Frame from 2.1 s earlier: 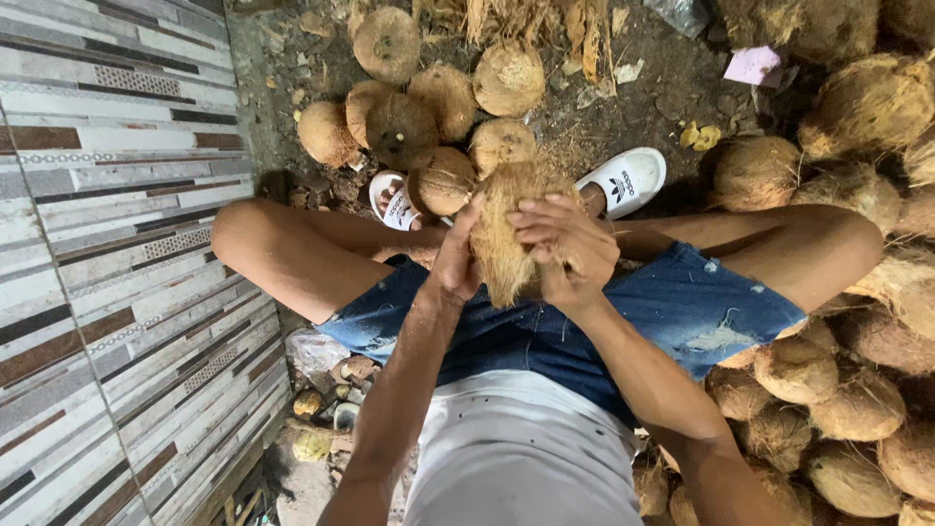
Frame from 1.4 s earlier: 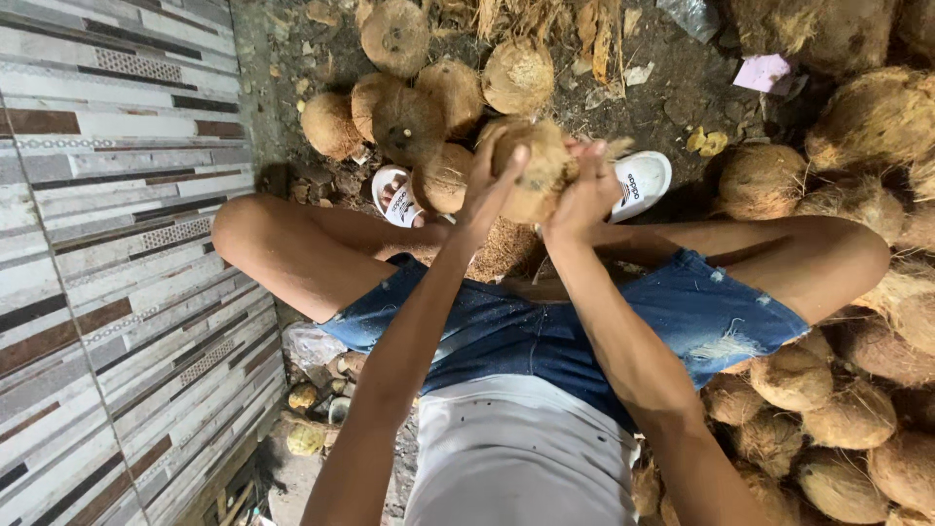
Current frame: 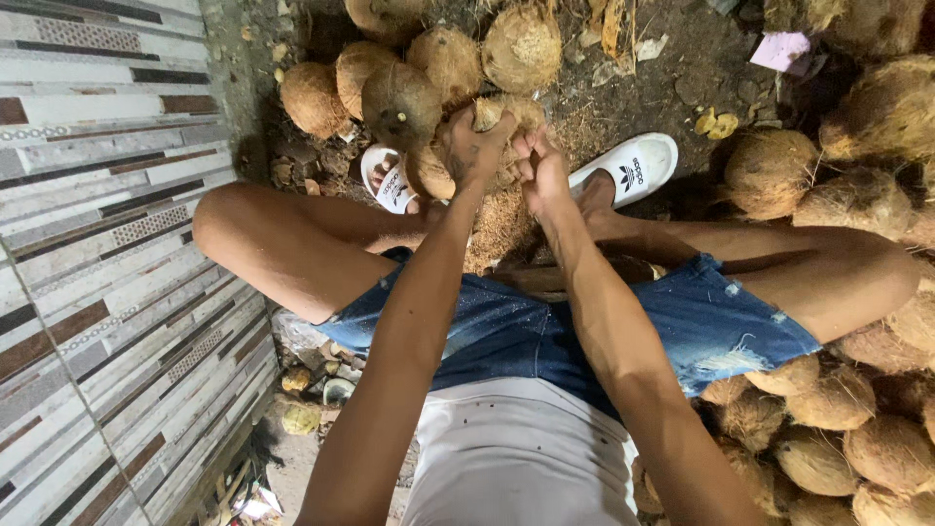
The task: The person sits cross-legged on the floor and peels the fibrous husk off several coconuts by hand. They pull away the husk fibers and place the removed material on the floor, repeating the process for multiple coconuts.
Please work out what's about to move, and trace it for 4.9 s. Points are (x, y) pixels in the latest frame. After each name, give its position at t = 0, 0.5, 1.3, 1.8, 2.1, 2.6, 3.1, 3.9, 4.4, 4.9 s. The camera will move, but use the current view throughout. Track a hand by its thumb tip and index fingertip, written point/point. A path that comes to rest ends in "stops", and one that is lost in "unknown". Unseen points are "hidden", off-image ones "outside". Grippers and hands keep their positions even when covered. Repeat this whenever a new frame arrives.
strip of coconut husk fiber: hidden hidden hidden hidden hidden hidden hidden (528, 186) (538, 184) (573, 223)
left hand: (513, 116)/(478, 112) (520, 97)/(466, 90) (529, 116)/(462, 85) (486, 88)/(474, 99) (503, 101)/(489, 98) (522, 118)/(478, 96) (529, 116)/(466, 99) (516, 90)/(467, 88) (514, 93)/(466, 98) (502, 98)/(458, 99)
right hand: (545, 125)/(529, 147) (533, 133)/(523, 141) (490, 168)/(515, 173) (475, 158)/(515, 134) (479, 139)/(510, 160) (500, 155)/(514, 177) (507, 160)/(516, 178) (530, 199)/(514, 202) (525, 197)/(528, 209) (571, 227)/(567, 238)

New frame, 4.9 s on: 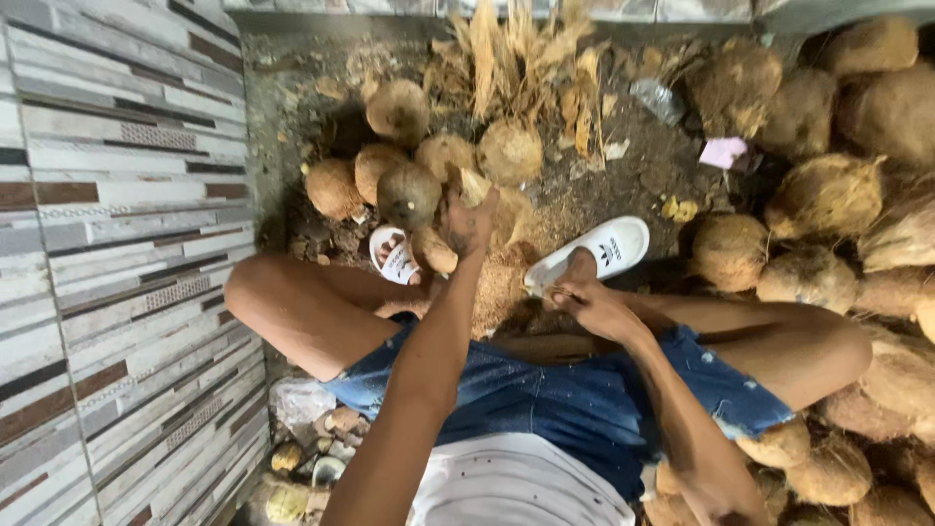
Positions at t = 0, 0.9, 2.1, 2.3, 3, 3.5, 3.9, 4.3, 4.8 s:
brown coconut with a pointed fibrous tuft: (503, 213) (486, 229) (487, 219) (489, 207) (514, 226) (531, 289) (529, 308) (549, 318) (531, 319)
strip of coconut husk fiber: (558, 297) outside hidden hidden hidden hidden hidden hidden hidden
left hand: (496, 194)/(459, 195) (494, 212)/(458, 217) (493, 208)/(460, 208) (486, 196)/(461, 193) (529, 223)/(515, 219) (451, 248)/(494, 253) (475, 311)/(506, 290) (480, 375)/(497, 269) (442, 308)/(514, 293)
right hand: (556, 300)/(554, 310) (588, 33)/outside (508, 141)/(531, 115) (483, 206)/(497, 178) (510, 238)/(539, 210) (558, 292)/(555, 245) (571, 309)/(569, 260) (583, 320)/(566, 258) (566, 307)/(559, 253)

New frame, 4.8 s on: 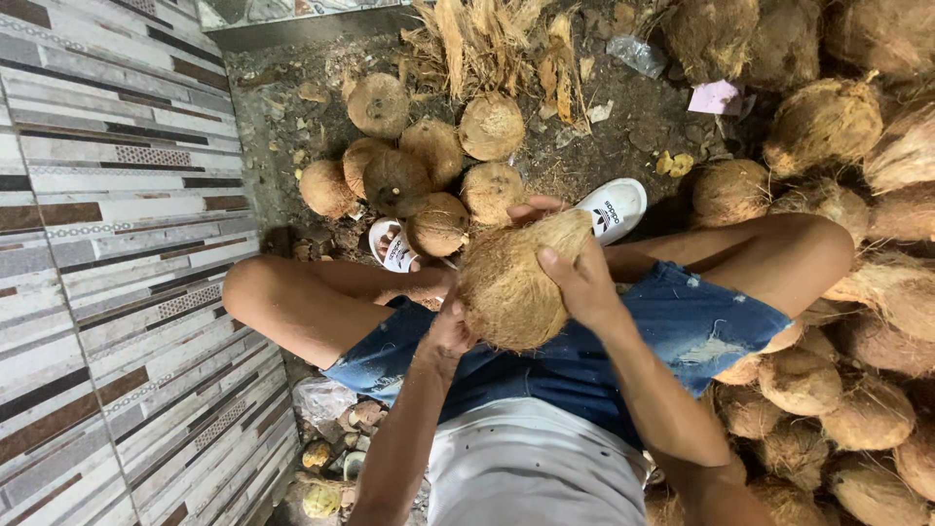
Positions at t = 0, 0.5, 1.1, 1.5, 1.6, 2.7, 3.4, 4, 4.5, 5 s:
brown coconut with a pointed fibrous tuft: (517, 283) (499, 292) (497, 297) (495, 298) (495, 297) (483, 263) (489, 252) (485, 263) (507, 249) (506, 257)
left hand: (431, 285)/(506, 265) (413, 298)/(469, 274) (402, 308)/(447, 279) (432, 295)/(469, 265) (433, 295)/(467, 264) (421, 253)/(489, 240) (433, 265)/(474, 238) (420, 256)/(492, 240) (448, 243)/(506, 227) (439, 250)/(502, 245)
right hand: (539, 260)/(530, 208) (547, 256)/(542, 227) (556, 242)/(546, 252) (555, 241)/(543, 249) (555, 236)/(541, 244) (495, 337)/(472, 316) (548, 275)/(523, 295) (527, 325)/(513, 327) (561, 275)/(541, 286) (525, 347)/(487, 312)

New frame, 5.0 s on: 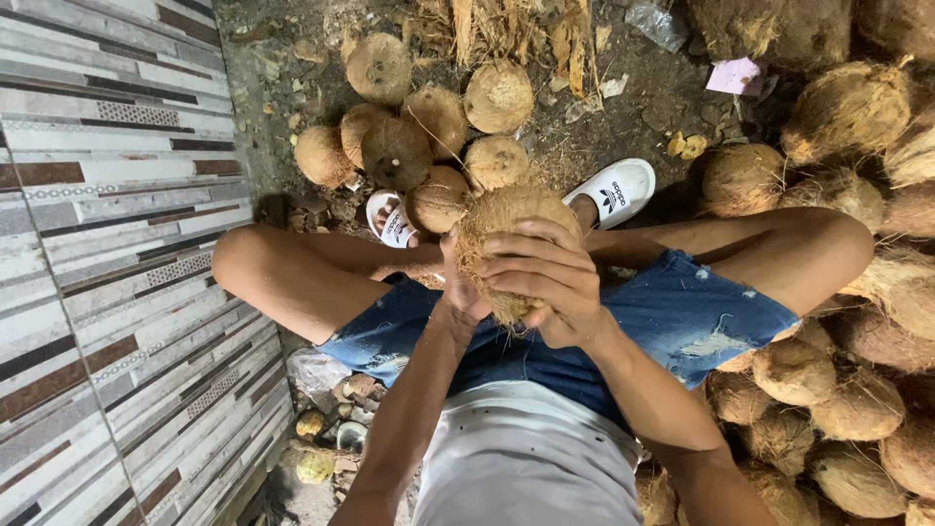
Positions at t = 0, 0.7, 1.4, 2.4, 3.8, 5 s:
brown coconut with a pointed fibrous tuft: (514, 238) (525, 232) (549, 209) (517, 282) (525, 305) (506, 154)
left hand: (442, 227)/(509, 224) (469, 206)/(530, 201) (525, 252)/(521, 194) (491, 282)/(479, 224) (499, 270)/(514, 246) (486, 137)/(487, 115)
right hand: (532, 336)/(492, 295) (595, 254)/(547, 255) (516, 246)/(514, 236) (524, 273)/(519, 239) (563, 278)/(559, 312) (507, 183)/(501, 191)

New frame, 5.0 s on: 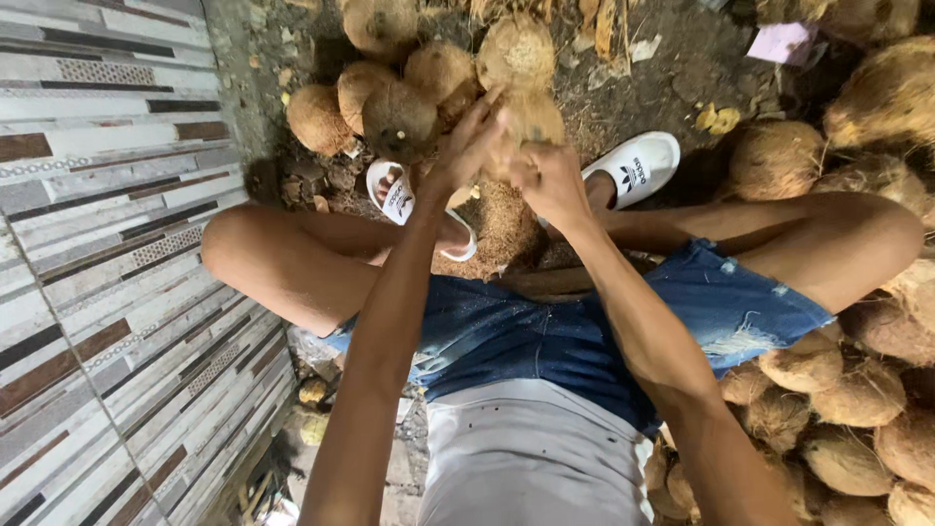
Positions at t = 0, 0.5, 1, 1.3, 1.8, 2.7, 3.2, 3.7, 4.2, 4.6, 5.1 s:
brown coconut with a pointed fibrous tuft: (523, 134) (519, 117) (519, 124) (520, 127) (520, 127) (501, 122) (521, 116) (531, 119) stops
left hand: (504, 118)/(503, 86) (536, 107)/(519, 79) (531, 102)/(523, 99) (535, 89)/(517, 83) (536, 97)/(511, 80) (495, 100)/(480, 111) (536, 97)/(519, 80) (553, 104)/(498, 85) (541, 119)/(512, 96) (553, 118)/(523, 95) (547, 118)/(521, 97)
right hand: (522, 167)/(516, 175) (517, 148)/(506, 151) (520, 132)/(511, 140) (511, 144)/(510, 153) (517, 123)/(516, 142) (512, 152)/(504, 134) (516, 132)/(524, 148) (535, 135)/(534, 168) (534, 131)/(538, 159) (540, 127)/(542, 164) (532, 139)/(540, 163)

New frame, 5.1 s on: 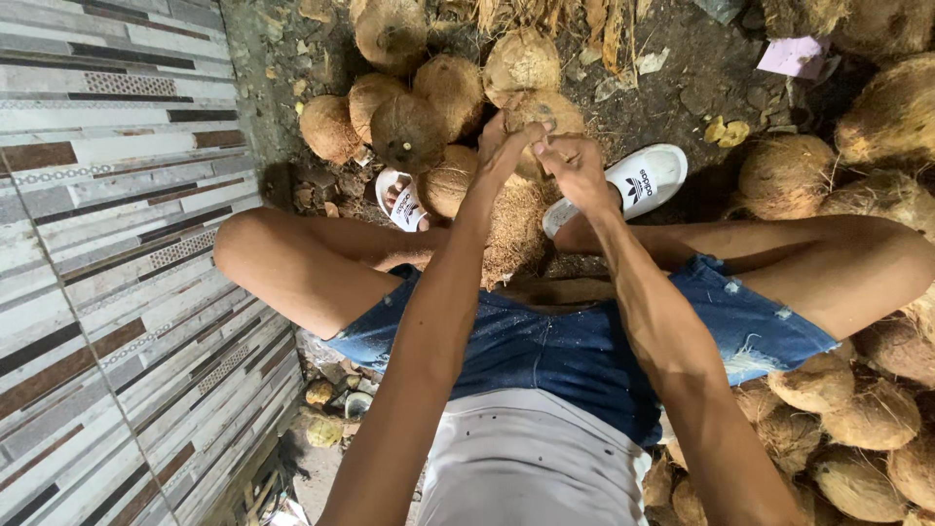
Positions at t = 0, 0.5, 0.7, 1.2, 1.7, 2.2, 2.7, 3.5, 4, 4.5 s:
brown coconut with a pointed fibrous tuft: (541, 126) (534, 123) (529, 122) (523, 124) (516, 130) (515, 125) (516, 128) (519, 126) (542, 135) (544, 213)
small tuft of coconut husk fiber: hidden (540, 140) (545, 141) (571, 142) (649, 100) outside hidden hidden hidden hidden
left hand: (550, 127)/(527, 106) (539, 120)/(512, 98) (534, 121)/(520, 100) (518, 103)/(490, 106) (508, 104)/(492, 113) (495, 112)/(494, 120) (506, 120)/(505, 134) (509, 133)/(483, 115) (545, 155)/(508, 116) (443, 167)/(492, 173)
right hand: (536, 148)/(544, 172) (519, 146)/(529, 149) (524, 151)/(530, 142) (550, 157)/(559, 149) (673, 91)/(644, 104) (601, 12)/outside outside (507, 186)/(553, 99) (521, 181)/(569, 108) (565, 241)/(567, 169)

